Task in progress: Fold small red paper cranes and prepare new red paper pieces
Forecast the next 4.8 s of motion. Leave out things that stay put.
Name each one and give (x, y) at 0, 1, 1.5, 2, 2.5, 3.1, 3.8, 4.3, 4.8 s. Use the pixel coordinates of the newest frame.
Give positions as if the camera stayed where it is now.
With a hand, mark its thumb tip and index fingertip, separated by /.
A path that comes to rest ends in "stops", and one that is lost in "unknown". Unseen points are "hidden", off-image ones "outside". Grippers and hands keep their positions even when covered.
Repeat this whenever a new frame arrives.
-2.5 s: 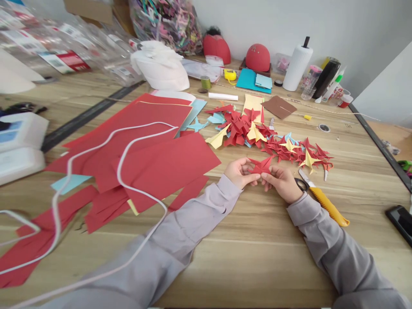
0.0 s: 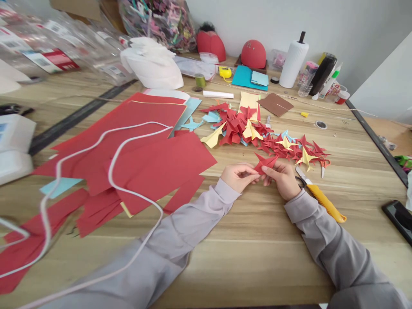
left hand: (262, 176)/(259, 176) (259, 169)/(254, 170) (259, 169)/(254, 170) (258, 167)/(253, 167) (258, 167)/(252, 169) (257, 167)/(252, 168) (258, 167)/(253, 168) (257, 168)/(253, 169) (259, 169)/(246, 166)
right hand: (262, 167)/(261, 171) (257, 175)/(257, 170) (260, 169)/(260, 174) (258, 172)/(259, 174) (260, 169)/(259, 172) (260, 169)/(260, 176) (260, 171)/(258, 171) stops

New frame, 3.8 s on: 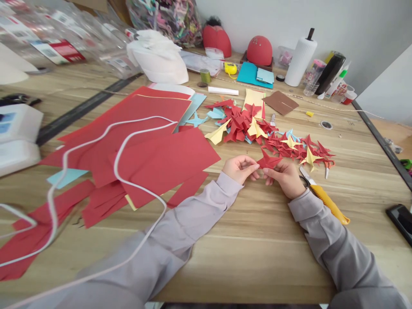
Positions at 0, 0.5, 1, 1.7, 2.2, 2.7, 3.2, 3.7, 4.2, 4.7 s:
left hand: (263, 165)/(257, 166) (262, 166)/(257, 167) (263, 168)/(250, 164) (263, 169)/(252, 161) (262, 165)/(250, 159) (262, 165)/(252, 158) (265, 170)/(258, 160) (264, 166)/(259, 156) (258, 161)/(256, 154) (263, 171)/(264, 170)
right hand: (264, 170)/(262, 169) (264, 170)/(263, 173) (264, 171)/(264, 174) (263, 171)/(264, 176) (267, 166)/(267, 173) (268, 166)/(267, 174) (264, 169)/(265, 177) (265, 169)/(267, 174) (271, 162)/(273, 170) (269, 165)/(270, 170)

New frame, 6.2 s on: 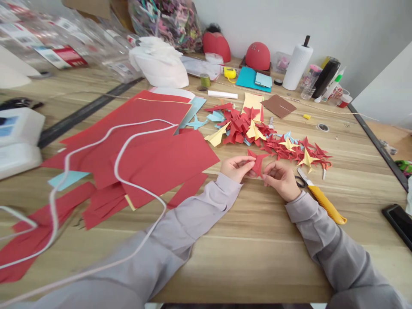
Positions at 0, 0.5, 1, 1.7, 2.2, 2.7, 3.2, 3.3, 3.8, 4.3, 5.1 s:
left hand: (258, 162)/(256, 159) (259, 165)/(259, 162) (261, 167)/(245, 145) (264, 171)/(260, 167) (264, 170)/(260, 168) (262, 166)/(261, 166) (264, 170)/(260, 166) (265, 170)/(260, 166) (263, 166)/(260, 166) (264, 170)/(259, 167) (263, 167)/(260, 166)
right hand: (261, 177)/(266, 173) (259, 175)/(260, 173) (262, 172)/(268, 173) stops

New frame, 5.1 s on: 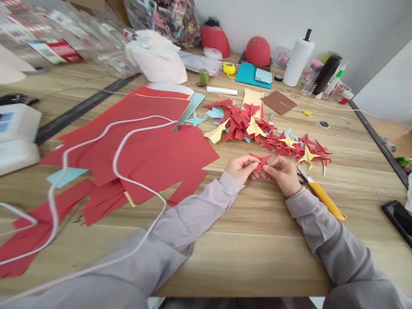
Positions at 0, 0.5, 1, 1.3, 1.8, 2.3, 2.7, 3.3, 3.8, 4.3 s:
right hand: (263, 166)/(271, 169) (262, 168)/(271, 169) (267, 161)/(269, 166) (261, 166)/(263, 171) (261, 166)/(262, 170) (261, 168)/(262, 171) (263, 165)/(263, 172) (260, 167)/(260, 171) (262, 166)/(263, 172) (267, 161)/(267, 168)

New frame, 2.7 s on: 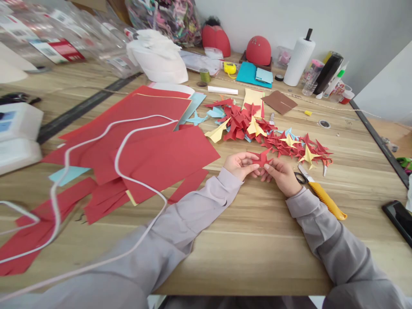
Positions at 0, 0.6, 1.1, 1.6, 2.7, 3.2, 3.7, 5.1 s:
right hand: (264, 165)/(264, 171) (261, 167)/(261, 171) (262, 166)/(263, 172) (268, 160)/(267, 168) (262, 168)/(266, 163) (261, 172)/(263, 169) (261, 170)/(263, 166) (263, 168)/(267, 166)

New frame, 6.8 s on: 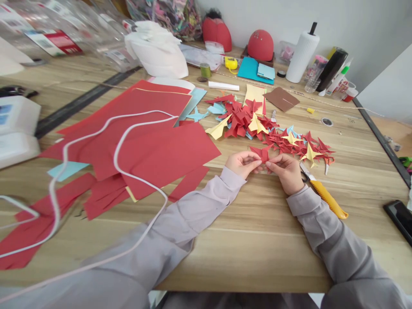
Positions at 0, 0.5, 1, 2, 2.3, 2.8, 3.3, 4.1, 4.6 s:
left hand: (265, 162)/(262, 160) (264, 162)/(263, 158) (263, 161)/(262, 157) (266, 168)/(261, 158) (265, 165)/(258, 159) (265, 162)/(258, 152) (262, 158)/(257, 147) stops

